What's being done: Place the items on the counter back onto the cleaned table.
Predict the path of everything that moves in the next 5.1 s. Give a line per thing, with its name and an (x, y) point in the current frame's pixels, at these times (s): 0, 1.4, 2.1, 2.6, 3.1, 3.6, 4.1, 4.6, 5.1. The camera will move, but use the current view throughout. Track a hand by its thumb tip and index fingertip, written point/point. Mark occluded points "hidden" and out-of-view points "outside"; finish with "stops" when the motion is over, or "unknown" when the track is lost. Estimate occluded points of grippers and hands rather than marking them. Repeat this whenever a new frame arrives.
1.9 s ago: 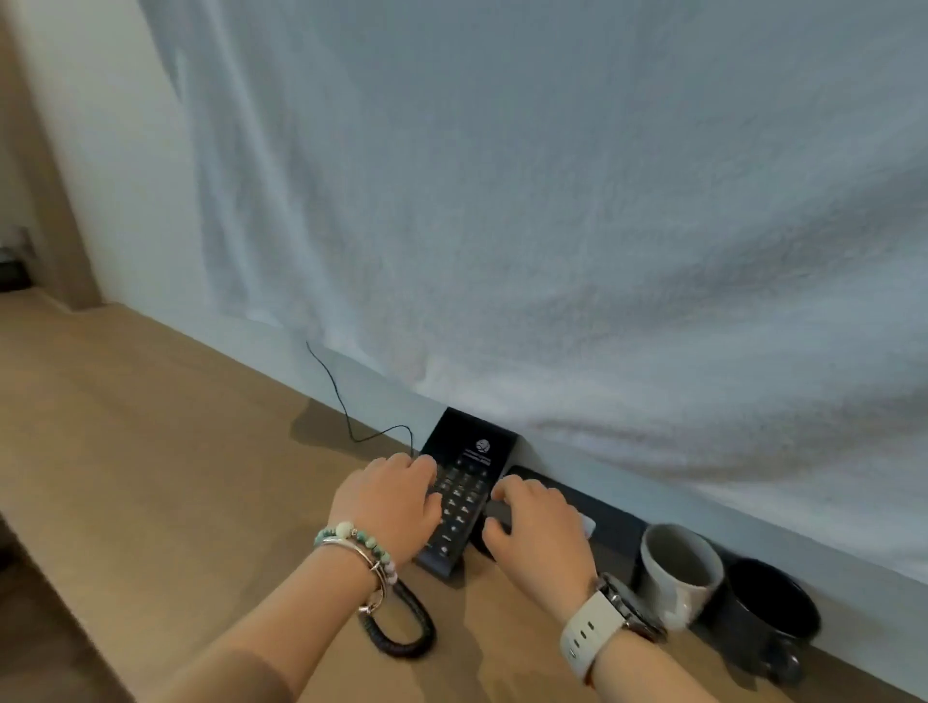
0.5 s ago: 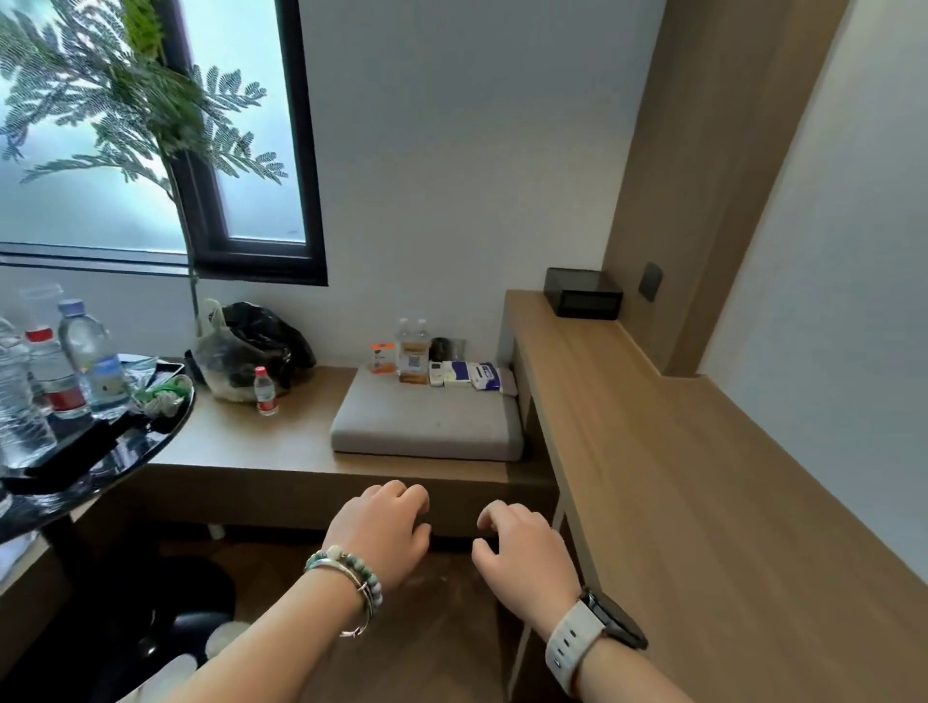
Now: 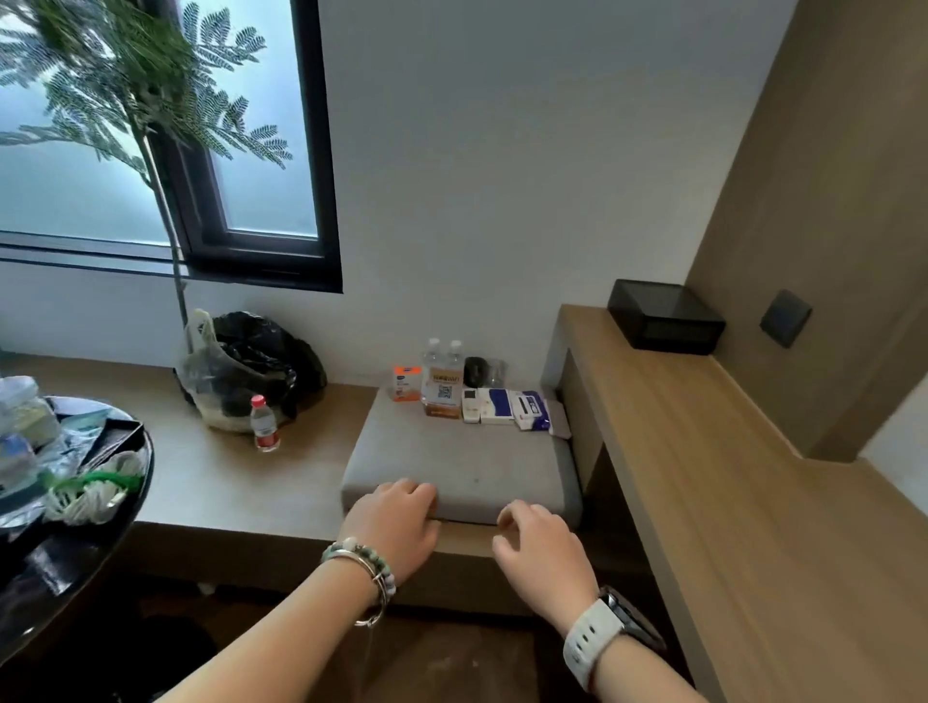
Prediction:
smoky grey glass mug: (476, 371) (476, 371) (474, 367) (482, 363) (508, 310) (617, 298) outside hidden hidden
clear glass mug: (494, 374) (494, 374) (496, 371) (511, 374) (538, 322) (659, 325) outside hidden hidden
left hand: (443, 505)/(440, 492) (485, 341)/(484, 343) (480, 373)/(479, 368) (486, 362)/(482, 365) (510, 306)/(508, 308) (621, 297)/(618, 296) outside unknown
right hand: (495, 523)/(491, 510) (500, 359)/(501, 358) (498, 374)/(495, 367) (507, 373)/(508, 375) (531, 320)/(534, 323) (645, 323)/(648, 330) outside unknown

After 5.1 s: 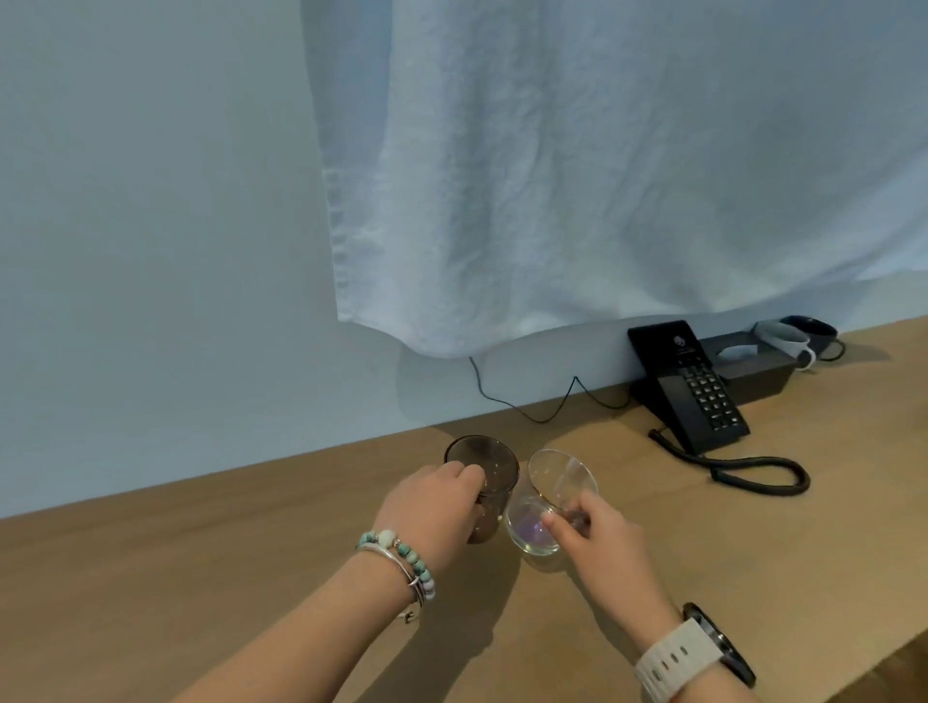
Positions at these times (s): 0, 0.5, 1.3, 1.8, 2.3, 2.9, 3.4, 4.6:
smoky grey glass mug: (484, 483) (699, 413) (884, 355) outside outside (912, 327) (875, 313) outside
clear glass mug: (550, 502) (756, 415) outside outside outside outside (897, 309) outside
left hand: (483, 488)/(476, 476) (670, 424)/(653, 419) (831, 368)/(812, 367) (898, 355)/(881, 354) (915, 351)/(901, 352) (875, 346)/(859, 344) (839, 342)/(825, 333) (919, 371)/(893, 355)
right hand: (540, 509)/(558, 528) (703, 437)/(715, 444) (858, 382)/(859, 387) (924, 367)/outside outside (896, 350)/(918, 344) (854, 331)/(848, 334) (921, 366)/(885, 348)

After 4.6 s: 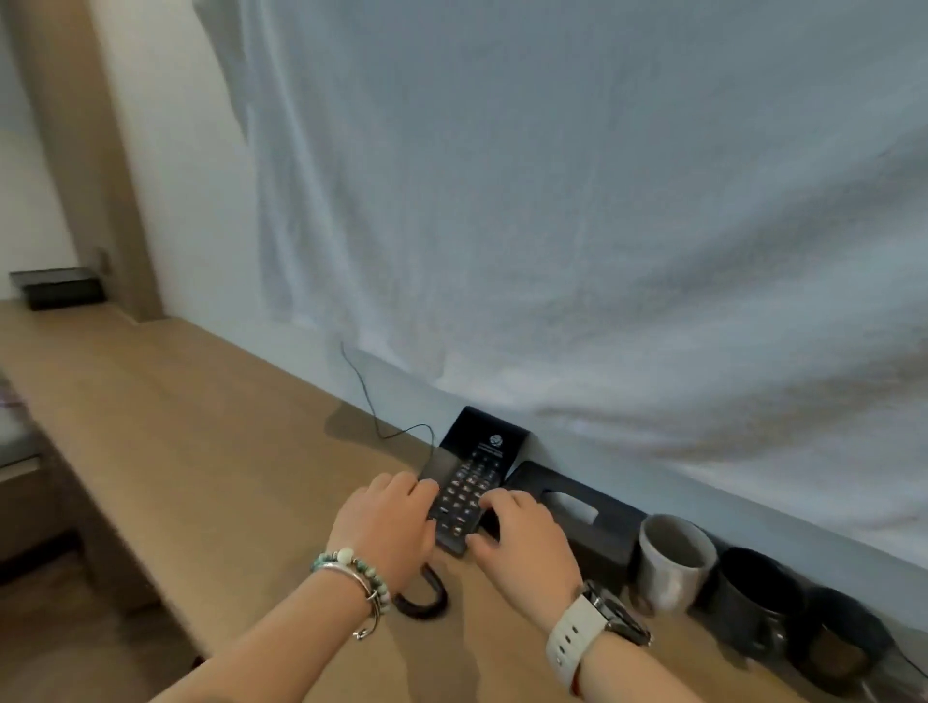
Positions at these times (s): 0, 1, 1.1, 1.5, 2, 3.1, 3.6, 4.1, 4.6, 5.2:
left hand: (439, 510)/(440, 479) outside outside outside outside outside outside outside outside outside
right hand: (464, 520)/(470, 486) outside outside outside outside outside outside outside outside outside

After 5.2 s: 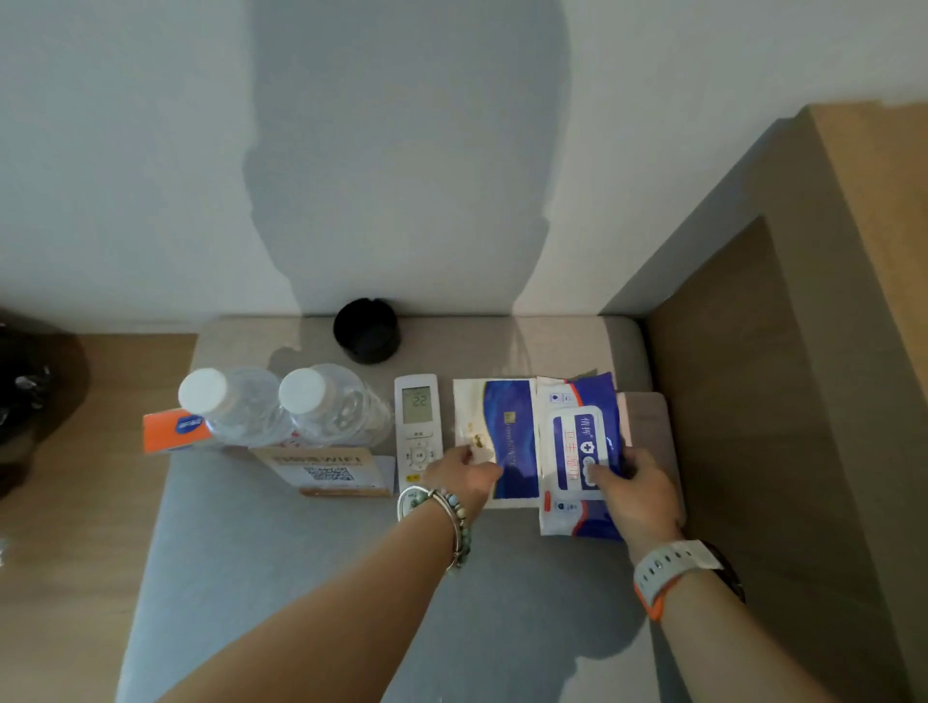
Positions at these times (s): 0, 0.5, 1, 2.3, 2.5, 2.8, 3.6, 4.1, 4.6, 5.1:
white and blue tissue pack: (496, 441) (513, 448) (513, 487) hidden hidden hidden hidden hidden hidden hidden
blue and white wet wipes pack: (579, 454) (595, 475) (617, 544) hidden hidden hidden hidden hidden hidden hidden
left hand: (505, 458)/(476, 447) (508, 463)/(493, 465) (497, 495)/(473, 492) unknown
right hand: (585, 463)/(607, 452) (581, 489)/(611, 468) (603, 556)/(629, 549) unknown

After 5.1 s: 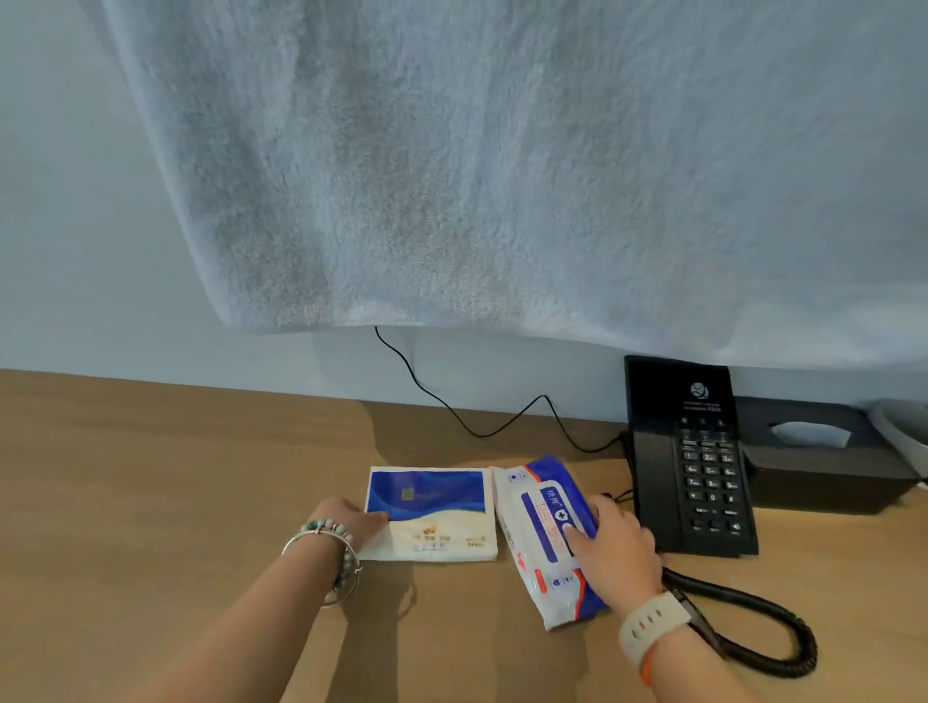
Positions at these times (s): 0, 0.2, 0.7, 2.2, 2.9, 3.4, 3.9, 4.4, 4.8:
white and blue tissue pack: (429, 513) (411, 504) (476, 472) (565, 410) (585, 416) (500, 453) hidden hidden hidden
blue and white wet wipes pack: (550, 538) (537, 527) (541, 529) (559, 454) (526, 445) (481, 490) hidden hidden hidden
left hand: (384, 511)/(373, 529) (372, 495)/(349, 510) (419, 465)/(408, 468) (504, 452)/(533, 413) (474, 445)/(481, 399) (83, 686)/(98, 624) outside outside unknown
right hand: (561, 522)/(582, 502) (502, 542)/(544, 485) (581, 507)/(575, 493) (590, 509)/(592, 461) (518, 461)/(520, 421) (125, 601)/(127, 544) outside outside unknown

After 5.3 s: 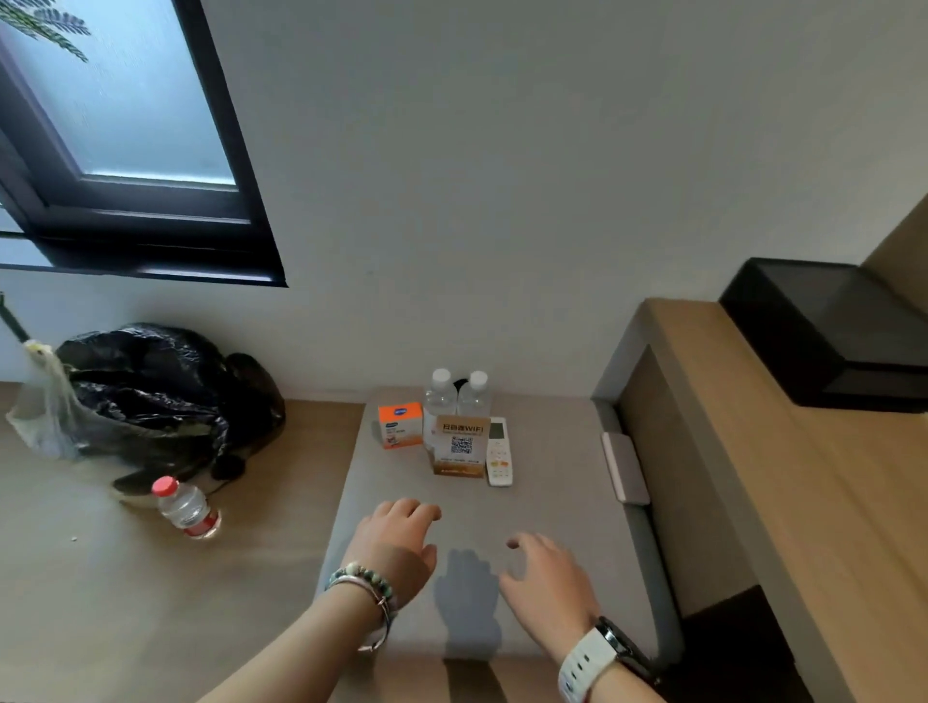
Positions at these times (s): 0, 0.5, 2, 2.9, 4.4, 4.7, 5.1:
small orange and white box: (400, 425) (400, 425) (399, 439) (776, 611) hidden hidden hidden
WiFi QR code sign: (460, 446) (460, 446) (465, 454) outside hidden hidden hidden
left hand: (440, 528)/(448, 491) (441, 456)/(440, 436) (379, 467)/(386, 431) (777, 582)/(811, 558) unknown
right hand: (502, 556)/(500, 527) (508, 463)/(505, 449) (484, 440)/(478, 442) outside unknown

